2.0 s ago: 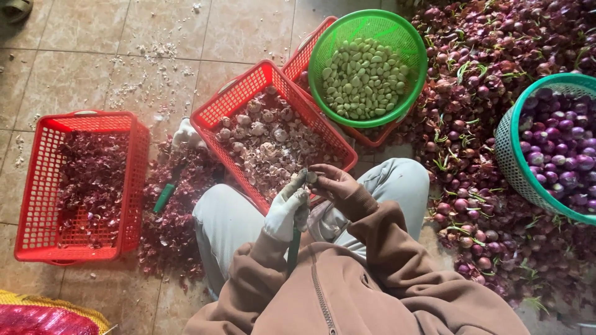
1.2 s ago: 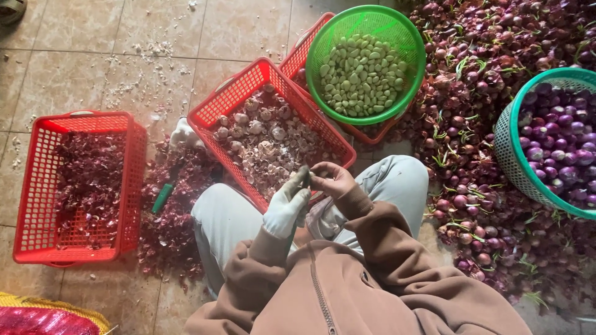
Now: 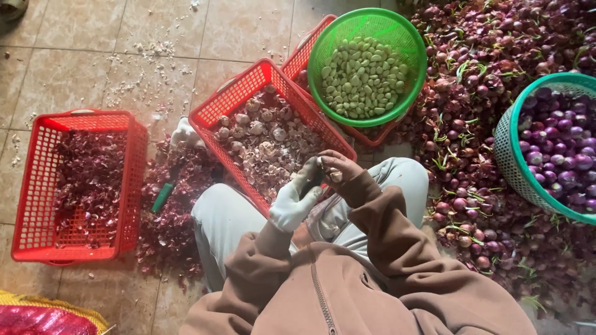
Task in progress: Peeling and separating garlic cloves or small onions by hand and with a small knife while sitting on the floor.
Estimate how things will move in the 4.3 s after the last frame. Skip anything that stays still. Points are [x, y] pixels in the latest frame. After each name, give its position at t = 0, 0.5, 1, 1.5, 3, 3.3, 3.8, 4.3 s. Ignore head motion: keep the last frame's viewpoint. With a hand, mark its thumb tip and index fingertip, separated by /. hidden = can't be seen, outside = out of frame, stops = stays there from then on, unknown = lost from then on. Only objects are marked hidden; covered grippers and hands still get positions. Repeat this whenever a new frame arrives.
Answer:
small knife with green handle: hidden [288, 221] [293, 224] hidden [297, 231] [297, 231] [294, 233] [287, 228]
garlic clove: hidden hidden [314, 166] [316, 171] [313, 172] [312, 171] [308, 174] [323, 146]
left hand: [321, 185]/[314, 156] [290, 176]/[283, 157] [303, 190]/[296, 164] [315, 195]/[309, 169] [313, 198]/[309, 171] [312, 194]/[308, 172] [300, 190]/[306, 170] [286, 183]/[282, 165]
right hand: [321, 158]/[318, 152] [323, 148]/[321, 145] [318, 157]/[319, 153] [316, 167]/[312, 164] [312, 174]/[311, 167] [310, 174]/[310, 162] [313, 171]/[307, 164] [329, 155]/[320, 147]

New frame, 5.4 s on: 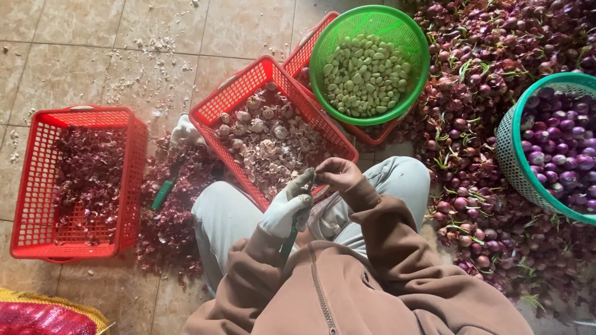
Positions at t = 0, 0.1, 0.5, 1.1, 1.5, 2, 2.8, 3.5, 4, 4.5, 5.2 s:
garlic clove: [315, 174] [315, 174] [314, 172] [314, 173] [313, 174] [319, 171] [316, 175] [317, 172] [317, 175] [314, 171] [318, 163]
left hand: [308, 199]/[311, 173] [308, 199]/[311, 175] [309, 197]/[310, 172] [310, 196]/[311, 174] [305, 193]/[307, 170] [315, 199]/[312, 171] [299, 186]/[294, 163] [322, 201]/[319, 176] [311, 200]/[311, 173] [306, 187]/[310, 170] [307, 193]/[305, 165]

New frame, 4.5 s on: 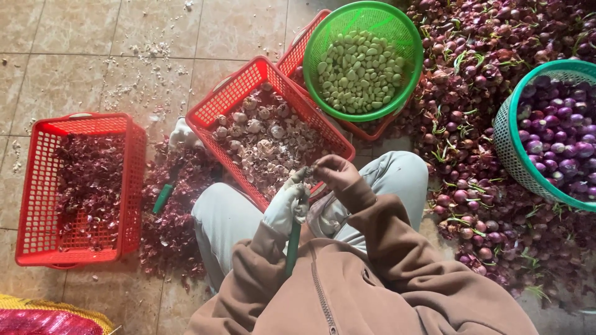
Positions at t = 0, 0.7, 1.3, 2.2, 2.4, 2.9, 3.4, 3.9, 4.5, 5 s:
small knife with green handle: [295, 233] [293, 225] hidden hidden hidden [290, 228] [283, 221] [296, 227] stops
left hand: [302, 186]/[306, 169] [304, 192]/[301, 164] [313, 188]/[304, 161] [305, 188]/[299, 164] [306, 190]/[302, 166] [300, 187]/[303, 174] [288, 179]/[284, 156] [310, 190]/[307, 163] [308, 190]/[307, 168] [308, 192]/[306, 169]
right hand: [313, 169]/[315, 162] [314, 165]/[311, 156] [308, 167]/[308, 160] [310, 179]/[308, 166] [309, 185]/[303, 172] [307, 167]/[306, 164] [308, 173]/[302, 163] [310, 168]/[307, 159] stops

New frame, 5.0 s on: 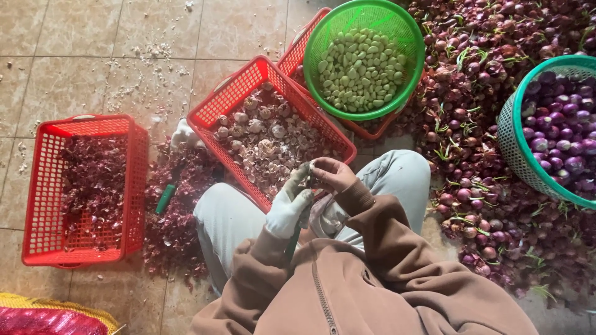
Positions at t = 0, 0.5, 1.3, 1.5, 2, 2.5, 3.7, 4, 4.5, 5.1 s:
left hand: [309, 193]/[306, 169] [304, 191]/[305, 168] [311, 192]/[308, 168] [305, 190]/[306, 168] [290, 185]/[290, 163] [298, 184]/[301, 167] [309, 195]/[305, 168] [317, 202]/[314, 176] [303, 190]/[294, 163] [298, 185]/[290, 163]

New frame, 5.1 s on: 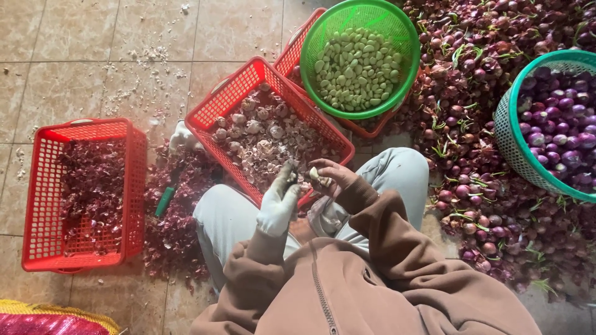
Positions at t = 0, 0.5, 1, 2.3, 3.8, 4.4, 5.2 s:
small knife with green handle: hidden [287, 227] [293, 228] [286, 224] [298, 232] stops
left hand: [296, 185]/[287, 162] [295, 191]/[291, 168] [306, 195]/[300, 166] [289, 180]/[284, 154] [311, 193]/[310, 173] [300, 195]/[303, 175] [307, 195]/[305, 171]
right hand: [316, 174]/[311, 163] [332, 145]/[331, 134] [311, 164]/[310, 155] [313, 168]/[315, 165] [312, 173]/[311, 161] [314, 173]/[309, 163] [310, 180]/[310, 169]

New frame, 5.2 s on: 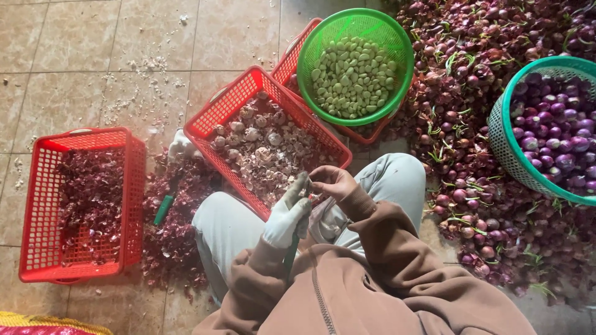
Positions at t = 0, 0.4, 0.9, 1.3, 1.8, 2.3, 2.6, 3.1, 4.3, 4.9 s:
left hand: [306, 202]/[303, 177] [306, 202]/[298, 174] [308, 200]/[307, 177] [307, 199]/[306, 176] [298, 196]/[296, 172] [308, 201]/[302, 171] [309, 201]/[306, 171] [291, 188]/[296, 169] [303, 195]/[304, 175] [302, 198]/[303, 174]
right hand: [309, 187]/[309, 175] [316, 176]/[314, 167] [313, 179]/[312, 174] [312, 178]/[314, 176] [328, 162]/[324, 145] [316, 170]/[316, 165] [312, 172]/[312, 167] [313, 169]/[315, 163] [306, 176]/[302, 168] [308, 178]/[308, 171]

